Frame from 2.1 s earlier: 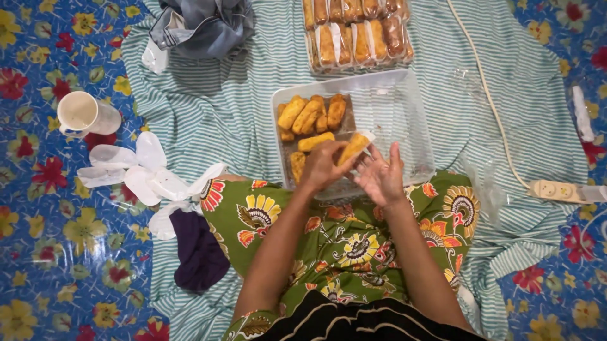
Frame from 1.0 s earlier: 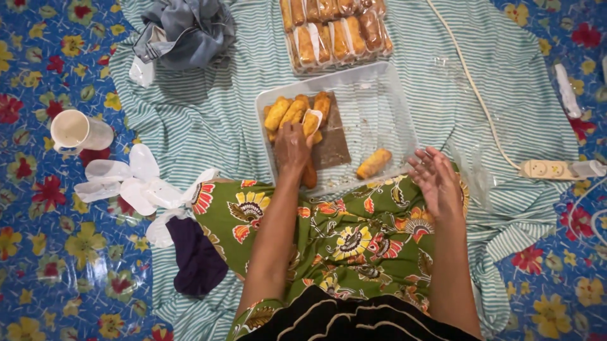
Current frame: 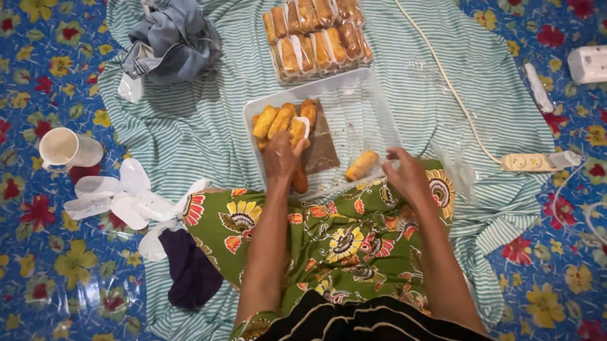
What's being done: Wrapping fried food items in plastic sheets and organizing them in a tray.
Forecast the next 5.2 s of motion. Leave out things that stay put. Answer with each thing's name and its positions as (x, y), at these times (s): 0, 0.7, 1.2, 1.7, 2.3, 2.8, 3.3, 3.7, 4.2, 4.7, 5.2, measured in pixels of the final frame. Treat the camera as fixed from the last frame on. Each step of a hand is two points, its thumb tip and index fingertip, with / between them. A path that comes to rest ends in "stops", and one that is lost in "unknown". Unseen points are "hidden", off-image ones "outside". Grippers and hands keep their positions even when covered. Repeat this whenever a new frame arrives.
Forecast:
clear plastic wrapper: hidden (370, 140) (366, 132) (358, 133) (365, 147) (359, 146) (352, 154) (348, 159) (353, 157) (366, 150) (379, 142)
left hand: (306, 144)/(293, 141) (317, 149)/(315, 143) (334, 149)/(334, 145) (339, 160)/(341, 152) (339, 160)/(336, 156) (342, 168)/(339, 166) (341, 170)/(338, 155) (342, 161)/(344, 152) (344, 171)/(348, 166) (335, 164)/(351, 154) (335, 163)/(352, 154)
right hand: (380, 166)/(385, 152) (369, 167)/(377, 149) (376, 151)/(390, 132) (368, 154)/(382, 137) (341, 172)/(383, 145) (338, 178)/(351, 161) (349, 170)/(352, 165) (352, 169)/(355, 160) (352, 168)/(353, 161) (350, 165)/(354, 160) (392, 151)/(389, 149)

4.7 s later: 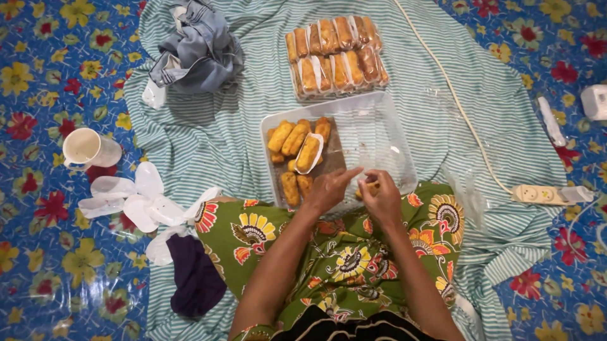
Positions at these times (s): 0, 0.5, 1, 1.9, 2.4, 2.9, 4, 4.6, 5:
fried roll in white paper liner: (308, 153) (308, 153) (308, 153) (308, 153) (308, 153) (308, 153) (311, 146) (313, 148) (342, 160)
clear plastic wrapper: (377, 169) (391, 162) (389, 173) (398, 169) (402, 168) (399, 168) (406, 170) (412, 172) (419, 166)
left hand: (346, 180)/(362, 172) (347, 180)/(364, 172) (349, 182)/(368, 181) (355, 186)/(370, 186) (358, 192)/(364, 191) (359, 188)/(360, 186) (314, 161)/(302, 149) (316, 159)/(305, 153) (341, 174)/(336, 159)
right hand: (361, 182)/(365, 178) (404, 172)/(401, 170) (415, 161)/(409, 157) (408, 167)/(389, 149) (401, 163)/(390, 153) (399, 160)/(389, 154) (410, 163)/(399, 157) (415, 167)/(403, 161) (426, 159)/(413, 151)

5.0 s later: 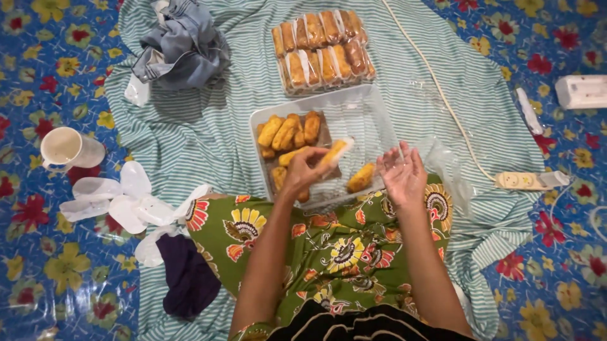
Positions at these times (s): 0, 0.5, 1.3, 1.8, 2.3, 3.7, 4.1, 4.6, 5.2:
fried roll in white paper liner: (334, 154) (355, 176) (357, 172) (362, 172) (361, 170) (372, 157) (369, 161) (367, 163) (364, 164)
clear plastic wrapper: (409, 157) (402, 155) (401, 154) (393, 157) (393, 153) (387, 149) (386, 144) (382, 145) (376, 152)
left hand: (333, 167)/(328, 153) (349, 190)/(350, 172) (350, 184)/(351, 170) (358, 183)/(357, 169) (361, 178)/(357, 165) (356, 179)/(352, 161) (356, 185)/(355, 164) (356, 187)/(352, 169) (353, 180)/(347, 175)
right hand: (416, 150)/(403, 143) (408, 147)/(397, 139) (398, 150)/(387, 141) (388, 155)/(377, 144) (374, 158)/(369, 145) (374, 157)/(367, 148) (378, 153)/(367, 137) (392, 140)/(380, 124) (364, 154)/(369, 135)

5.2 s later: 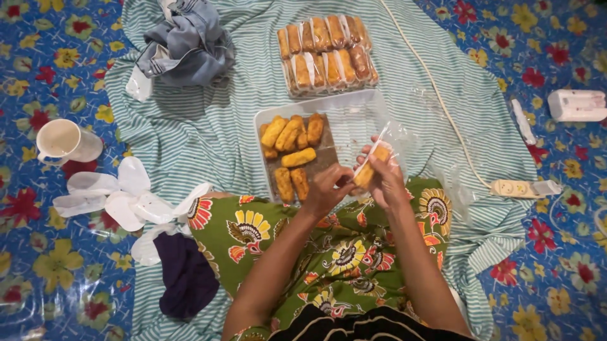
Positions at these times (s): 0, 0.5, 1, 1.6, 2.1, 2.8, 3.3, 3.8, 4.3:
fried roll in white paper liner: (373, 166) (370, 161) (371, 158) (377, 156) (390, 159) (366, 190) stops
clear plastic wrapper: (383, 154) (376, 156) (372, 162) (377, 163) (389, 173) (375, 195) stops
left hand: (359, 181)/(354, 176) (353, 177)/(347, 175) (352, 176)/(342, 174) (360, 179)/(346, 169) (355, 179)/(353, 171) (358, 179)/(359, 175) (352, 173)/(350, 172) stops
right hand: (371, 156)/(375, 138) (359, 164)/(365, 145) (351, 171)/(360, 151) (359, 169)/(366, 154) (376, 180)/(379, 165) (376, 210)/(356, 189) (381, 192)/(377, 185) (374, 196)/(374, 190) (375, 191)/(380, 196)

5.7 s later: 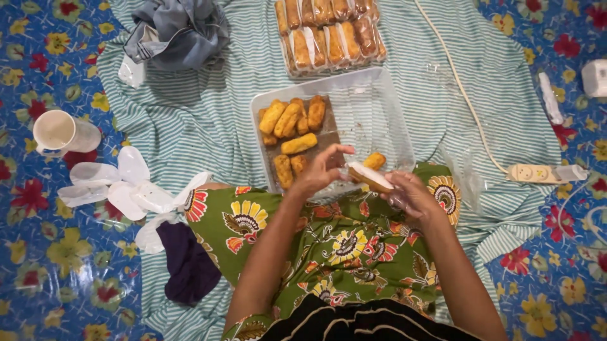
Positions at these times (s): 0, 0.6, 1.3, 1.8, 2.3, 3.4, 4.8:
fried roll in white paper liner: (371, 177) (366, 185) (354, 176) (354, 176) (354, 175) (397, 175) (383, 165)
clear plastic wrapper: (381, 185) (377, 193) (367, 186) (360, 186) (356, 189) (393, 185) (379, 175)
left hand: (342, 177)/(353, 149) (360, 192)/(362, 169) (350, 184)/(347, 166) (353, 181)/(351, 170) (347, 158)/(345, 150) (333, 156)/(332, 149) (347, 166)/(345, 162)
right hand: (388, 177)/(388, 181) (380, 182)/(383, 188) (402, 184)/(397, 183) (351, 203)/(350, 174) (346, 193)/(347, 176) (412, 178)/(388, 165) (401, 170)/(373, 156)

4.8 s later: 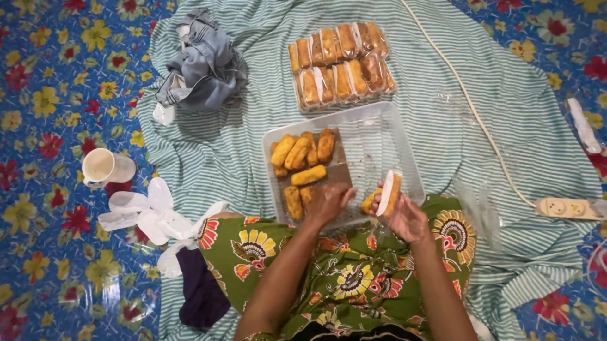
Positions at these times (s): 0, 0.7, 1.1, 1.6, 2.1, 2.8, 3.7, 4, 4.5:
fried roll in white paper liner: (389, 193) (390, 194) (392, 196) (394, 195) (393, 196) (391, 195) (396, 165) (388, 168) (372, 181)
clear plastic wrapper: (385, 204) (385, 206) (387, 207) (389, 206) (387, 207) (387, 206) (386, 176) (378, 178) (365, 186)
left hand: (354, 193)/(353, 188) (351, 195)/(353, 193) (353, 197)/(351, 200) (352, 198)/(350, 199) (354, 195)/(350, 198) (354, 197)/(354, 193) (348, 187)/(349, 181) (340, 199)/(341, 181) (343, 205)/(338, 181)
right hand: (407, 199)/(379, 184) (406, 198)/(380, 185) (409, 198)/(384, 184) (408, 196)/(383, 184) (408, 198)/(383, 184) (407, 198)/(382, 183) (395, 189)/(393, 155) (377, 193)/(388, 161) (355, 205)/(377, 177)

